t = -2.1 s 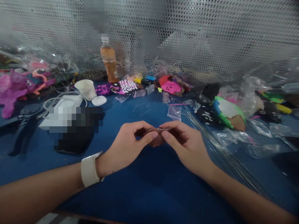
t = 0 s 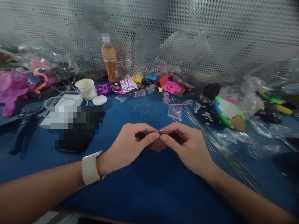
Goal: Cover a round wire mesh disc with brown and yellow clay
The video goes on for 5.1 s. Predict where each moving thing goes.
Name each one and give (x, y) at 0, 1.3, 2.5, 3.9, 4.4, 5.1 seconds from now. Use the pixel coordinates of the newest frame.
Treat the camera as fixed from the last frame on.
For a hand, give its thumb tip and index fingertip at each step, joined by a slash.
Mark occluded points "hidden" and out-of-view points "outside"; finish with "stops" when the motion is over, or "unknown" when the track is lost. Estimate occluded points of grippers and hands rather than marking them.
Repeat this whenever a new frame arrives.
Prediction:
brown clay-covered wire mesh disc: (158, 141) (158, 136) (159, 142) (160, 136) (159, 134) (158, 139)
left hand: (162, 135)/(163, 141) (162, 137)/(162, 137) (163, 135)/(161, 135) (161, 135)/(163, 139) (161, 133)/(162, 135) (160, 133)/(162, 139)

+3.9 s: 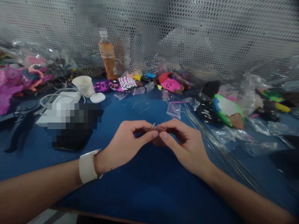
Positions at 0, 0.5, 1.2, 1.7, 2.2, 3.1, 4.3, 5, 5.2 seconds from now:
left hand: (160, 132)/(161, 136) (159, 131)/(161, 132) (158, 130)/(160, 137) (157, 126)/(161, 127) (160, 132)/(161, 130) (161, 133)/(159, 130) (159, 130)/(155, 120) (160, 132)/(158, 126) (158, 130)/(157, 123)

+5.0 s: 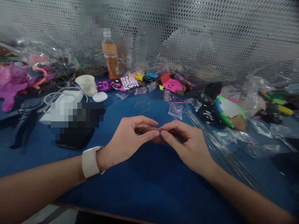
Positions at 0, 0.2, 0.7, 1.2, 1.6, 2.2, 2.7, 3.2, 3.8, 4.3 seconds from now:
left hand: (162, 132)/(160, 126) (161, 130)/(159, 123) (162, 129)/(158, 121) (159, 126)/(157, 120) (162, 131)/(159, 125) (162, 131)/(160, 129) (159, 125)/(158, 123) (160, 130)/(160, 130) (160, 129)/(161, 131) (160, 126)/(160, 136)
right hand: (161, 132)/(159, 132) (162, 130)/(160, 127) (161, 132)/(162, 133) (161, 131)/(160, 134) (160, 134)/(160, 136) (162, 132)/(159, 139) (161, 132)/(159, 132) (162, 132)/(161, 133) (165, 130)/(161, 131) (163, 132)/(161, 128)

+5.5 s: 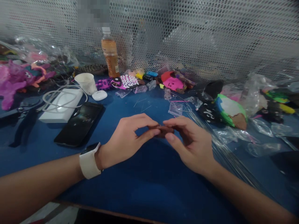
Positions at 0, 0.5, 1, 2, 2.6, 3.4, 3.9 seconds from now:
brown clay-covered wire mesh disc: (162, 131) (160, 153) (164, 154) (158, 148) stops
left hand: (161, 132)/(162, 132) (162, 147)/(167, 147) (165, 162)/(175, 148) (156, 161)/(153, 143) stops
right hand: (169, 132)/(165, 124) (200, 115)/(179, 117) (192, 117)/(173, 120) (165, 158)/(162, 143) (165, 156)/(163, 143) stops

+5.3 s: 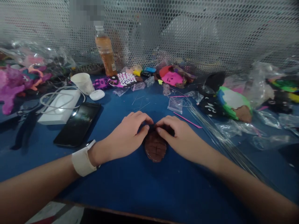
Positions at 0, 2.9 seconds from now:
brown clay-covered wire mesh disc: (155, 146) (147, 149)

